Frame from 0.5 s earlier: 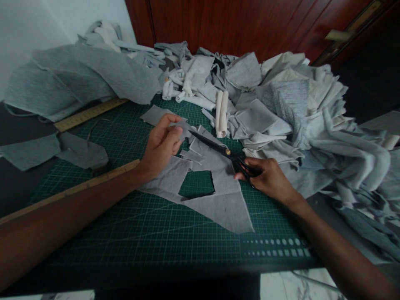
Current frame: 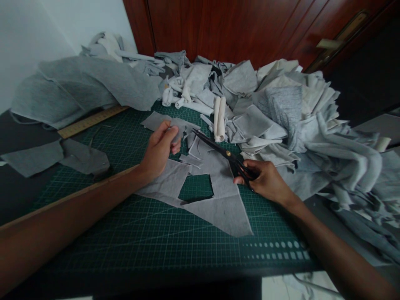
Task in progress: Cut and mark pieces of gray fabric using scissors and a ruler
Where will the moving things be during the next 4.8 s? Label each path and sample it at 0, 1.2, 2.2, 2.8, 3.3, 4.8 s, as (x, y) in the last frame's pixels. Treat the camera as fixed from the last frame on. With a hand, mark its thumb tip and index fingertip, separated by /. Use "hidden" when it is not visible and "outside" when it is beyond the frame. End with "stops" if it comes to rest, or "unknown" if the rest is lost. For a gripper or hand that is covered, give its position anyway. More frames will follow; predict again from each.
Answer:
black tailor scissors: (228, 155) (233, 144) (229, 169) stops
small gray fabric piece: (177, 131) (187, 137) (182, 136) (184, 140) (188, 145) (193, 144)
left hand: (183, 128)/(172, 136) (191, 137)/(179, 143) (186, 132)/(181, 139) (187, 133)/(182, 140) (192, 140)/(181, 144) (200, 149)/(195, 145)
right hand: (230, 180)/(244, 179) (234, 166)/(242, 168) (248, 197)/(246, 195) (247, 197)/(246, 195) (237, 198)/(242, 198) (232, 196)/(241, 195)

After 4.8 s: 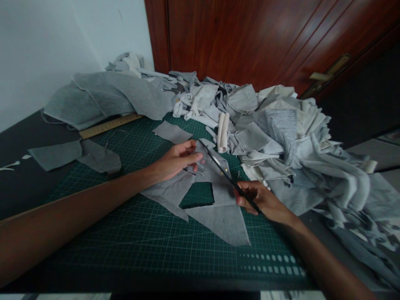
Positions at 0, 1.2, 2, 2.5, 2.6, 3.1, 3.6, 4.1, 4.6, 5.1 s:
small gray fabric piece: (200, 152) (189, 141) (191, 143) (192, 142) (193, 142) (191, 143) (193, 142) (195, 148) stops
left hand: (206, 157)/(202, 153) (196, 147)/(189, 145) (193, 144)/(187, 142) (198, 150)/(195, 139) (198, 150)/(195, 139) (200, 150)/(194, 140) (198, 149)/(194, 137) (203, 156)/(202, 141) stops
right hand: (233, 203)/(241, 203) (233, 210)/(244, 202) (249, 213)/(246, 202) (247, 211)/(244, 202) (246, 210)/(244, 202) (243, 210)/(245, 202) (240, 207)/(243, 200) (237, 208)/(239, 200) stops

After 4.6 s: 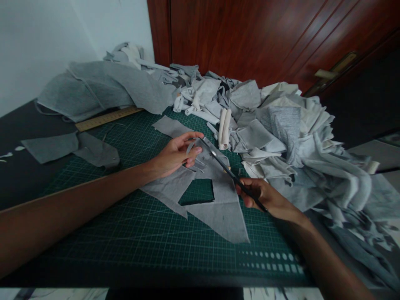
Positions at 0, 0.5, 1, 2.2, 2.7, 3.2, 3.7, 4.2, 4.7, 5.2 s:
black tailor scissors: (233, 175) (233, 175) (232, 175) (224, 182) (225, 183) (229, 177) (229, 177) stops
small gray fabric piece: (196, 146) (195, 146) (193, 140) (195, 154) (195, 154) (197, 141) (200, 139) (204, 138) (202, 137) (197, 136)
left hand: (205, 153)/(203, 139) (204, 152)/(203, 137) (202, 149)/(199, 135) (201, 147)/(194, 149) (201, 146)/(196, 149) (198, 136)/(193, 143) (194, 130)/(193, 135) (203, 145)/(199, 138) (204, 146)/(196, 149) (203, 150)/(199, 152)
right hand: (240, 206)/(240, 198) (238, 206)/(241, 199) (238, 202)/(244, 200) (234, 217)/(246, 206) (234, 213)/(247, 206) (236, 207)/(248, 202) (236, 205)/(246, 201) (237, 202)/(246, 200) stops

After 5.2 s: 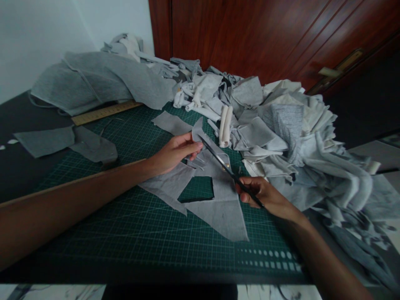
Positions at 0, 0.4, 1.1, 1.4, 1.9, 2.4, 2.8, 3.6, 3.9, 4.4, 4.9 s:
black tailor scissors: (232, 174) (230, 175) (230, 175) (230, 175) (230, 176) (231, 177) (231, 176) (230, 176) (230, 175) (233, 163) (235, 155)
small gray fabric piece: (198, 133) (195, 136) (194, 138) (194, 138) (196, 138) (197, 144) (199, 143) (196, 141) (194, 139) (194, 141) (196, 142)
left hand: (204, 147)/(199, 149) (205, 148)/(199, 150) (206, 150)/(199, 153) (205, 148)/(197, 152) (201, 144)/(191, 152) (201, 146)/(193, 152) (204, 148)/(195, 152) (197, 137)/(188, 152) (196, 137)/(189, 151) (196, 129)/(187, 144) (199, 134)/(189, 146)
right hand: (237, 200)/(245, 198) (236, 199)/(242, 200) (235, 202)/(242, 202) (235, 201)/(243, 202) (236, 207)/(243, 202) (235, 207)/(244, 202) (234, 204)/(244, 202) (233, 204)/(242, 201) (235, 205)/(248, 201) (234, 191)/(243, 189) (239, 172)/(248, 179)

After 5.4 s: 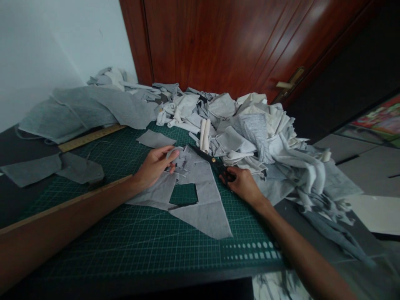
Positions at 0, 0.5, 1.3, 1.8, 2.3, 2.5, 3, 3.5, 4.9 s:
black tailor scissors: (214, 161) (212, 162) (210, 162) (208, 161) (208, 163) (207, 162) (222, 172) (206, 162) (212, 153)
small gray fabric piece: (176, 155) (176, 156) (178, 158) (159, 145) (130, 200) (155, 223) (235, 171) (213, 178) (197, 163)
left hand: (182, 153)/(178, 158) (184, 156)/(182, 158) (188, 160)/(185, 163) (171, 142)/(173, 148) (110, 184)/(132, 188) (137, 213)/(160, 214) (244, 172)/(238, 177) (223, 176)/(216, 179) (201, 157)/(196, 159)
right hand: (222, 177)/(228, 182) (222, 177)/(225, 182) (220, 177)/(221, 179) (219, 177)/(219, 178) (219, 178)/(218, 178) (219, 178)/(218, 178) (220, 178)/(217, 175) (220, 177)/(217, 176) (217, 172)/(218, 172)

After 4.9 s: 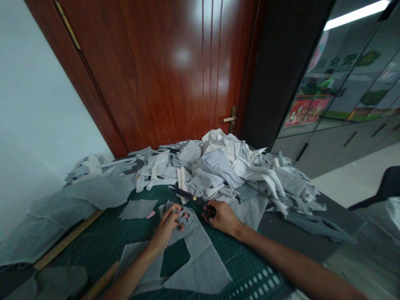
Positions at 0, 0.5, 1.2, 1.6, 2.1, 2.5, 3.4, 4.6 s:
small gray fabric piece: (181, 218) (181, 216) (174, 209) (172, 206) (167, 199) stops
left hand: (182, 211)/(180, 213) (182, 211)/(179, 213) (172, 202)/(169, 205) (171, 201)/(167, 206) (167, 198)/(164, 204) (167, 199)/(162, 204) (168, 200)/(165, 207) (169, 203)/(166, 207)
right hand: (205, 216)/(206, 214) (204, 222)/(205, 214) (207, 218)/(209, 213) (206, 218)/(209, 213) (208, 219)/(211, 214) (207, 221)/(212, 216) (205, 227)/(215, 222) (207, 223)/(214, 222)

